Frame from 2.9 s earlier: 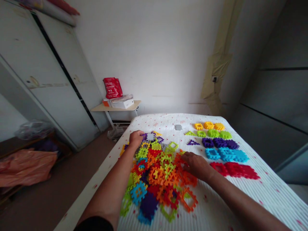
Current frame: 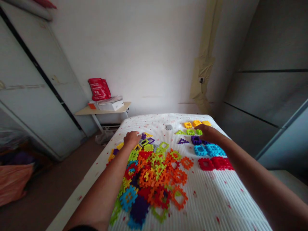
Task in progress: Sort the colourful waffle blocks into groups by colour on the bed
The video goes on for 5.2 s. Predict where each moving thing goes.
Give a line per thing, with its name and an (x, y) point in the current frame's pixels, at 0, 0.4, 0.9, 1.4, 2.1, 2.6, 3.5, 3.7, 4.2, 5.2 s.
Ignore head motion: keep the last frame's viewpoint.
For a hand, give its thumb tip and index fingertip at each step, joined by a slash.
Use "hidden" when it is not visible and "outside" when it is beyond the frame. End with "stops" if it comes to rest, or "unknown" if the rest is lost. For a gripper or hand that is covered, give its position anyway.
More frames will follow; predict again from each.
purple patterned waffle block: (143, 137) (143, 137) (143, 137) (142, 137) (157, 158) (167, 171) (205, 137) (206, 136) (204, 138) (208, 138)
left hand: (140, 136)/(140, 135) (142, 140)/(139, 138) (141, 139)/(139, 139) (142, 134)/(140, 134) (156, 156)/(154, 143) (168, 165)/(160, 145) (134, 155)/(128, 147) (134, 155)/(129, 147) (131, 154)/(126, 147) (141, 139)/(138, 137)
right hand: (202, 136)/(194, 129) (175, 164)/(174, 165) (173, 165)/(172, 167) unknown

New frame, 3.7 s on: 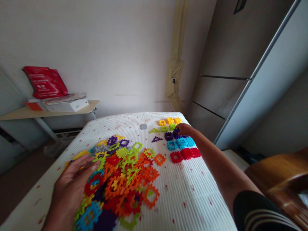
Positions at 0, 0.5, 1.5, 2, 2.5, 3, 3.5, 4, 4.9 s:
purple square frame block: (112, 140) (112, 140) (114, 140) (112, 138) (130, 153) (140, 162) (153, 144) (168, 135) (168, 136)
left hand: (96, 165)/(89, 156) (91, 164)/(85, 157) (110, 143)/(107, 142) (110, 139)/(109, 137) (126, 151)/(124, 146) (136, 162)/(134, 148) (129, 157)/(125, 145) (96, 161)/(92, 156) (109, 148)/(114, 146)
right hand: (179, 134)/(175, 129) (180, 135)/(175, 130) (152, 170)/(152, 174) (151, 170)/(151, 172) unknown

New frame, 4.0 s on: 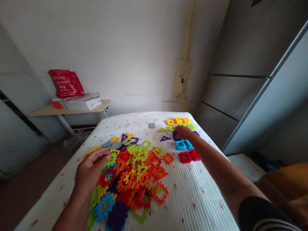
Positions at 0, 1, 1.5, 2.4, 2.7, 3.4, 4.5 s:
purple square frame block: (133, 140) (133, 140) (133, 140) (135, 141) (134, 141) (135, 157) (177, 135)
left hand: (110, 155)/(107, 150) (121, 144)/(125, 143) (126, 145)/(134, 141) (135, 142)/(133, 140) (133, 143)/(134, 143) (130, 157)/(126, 153) (136, 159)/(132, 152)
right hand: (177, 138)/(175, 133) (163, 156)/(159, 154) (156, 167)/(156, 169) (156, 167)/(155, 168) (156, 167)/(155, 169) (154, 166)/(151, 158) (180, 135)/(176, 129)

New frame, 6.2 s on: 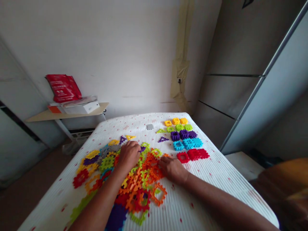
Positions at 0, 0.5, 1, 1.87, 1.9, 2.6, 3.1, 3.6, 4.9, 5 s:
solid purple square block: (141, 149) (143, 158) (153, 158) (192, 132) (192, 132) (191, 133) (192, 134) (192, 134) hidden hidden
purple triangle block: (122, 139) (122, 139) (122, 139) (122, 139) (122, 139) (122, 139) (122, 139) (123, 138) (131, 159) (131, 162)
left hand: (137, 152)/(140, 153) (141, 156)/(139, 156) (146, 159)/(144, 158) (138, 157)/(136, 156) (138, 157)/(136, 156) (136, 157)/(135, 157) (121, 142)/(120, 142) (124, 141)/(122, 139) (130, 162)/(129, 159) (129, 162)/(128, 159)
right hand: (161, 166)/(162, 168) (155, 162)/(153, 149) (157, 161)/(151, 153) (196, 136)/(190, 130) (196, 136)/(190, 131) (194, 137)/(189, 134) (194, 130)/(190, 125) (166, 174)/(163, 175) (136, 156)/(132, 158) (135, 159)/(130, 163)

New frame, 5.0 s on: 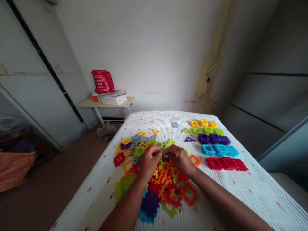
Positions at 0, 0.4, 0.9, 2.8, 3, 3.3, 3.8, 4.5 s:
purple triangle block: (165, 155) (167, 152) (189, 136) hidden (190, 137) stops
purple patterned waffle block: (128, 146) (128, 146) (128, 146) (127, 147) (131, 145) (140, 140) (164, 156) (209, 130)
left hand: (162, 154)/(161, 152) (163, 153)/(161, 156) (160, 150)/(158, 149) (126, 152)/(126, 149) (128, 148)/(129, 147) (140, 146)/(139, 143) (164, 159)/(162, 160) (161, 152)/(159, 152)
right hand: (168, 153)/(163, 156) (167, 156)/(165, 149) (192, 138)/(188, 134) (182, 147)/(180, 141) (181, 159)/(179, 157) (176, 156)/(173, 151) (165, 161)/(162, 149) (205, 136)/(203, 126)

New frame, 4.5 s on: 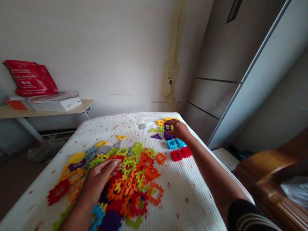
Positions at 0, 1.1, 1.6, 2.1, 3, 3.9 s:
purple patterned waffle block: (168, 128) (175, 132) stops
purple square waffle block: (77, 166) (77, 166) (77, 166) (77, 166) (82, 161) (140, 170)
left hand: (118, 163)/(120, 162) (117, 162)/(117, 161) (67, 165)/(72, 163) (75, 171)/(78, 166) (75, 166)/(76, 163) (133, 180)/(138, 178)
right hand: (167, 134)/(165, 125) (179, 135)/(174, 130) unknown

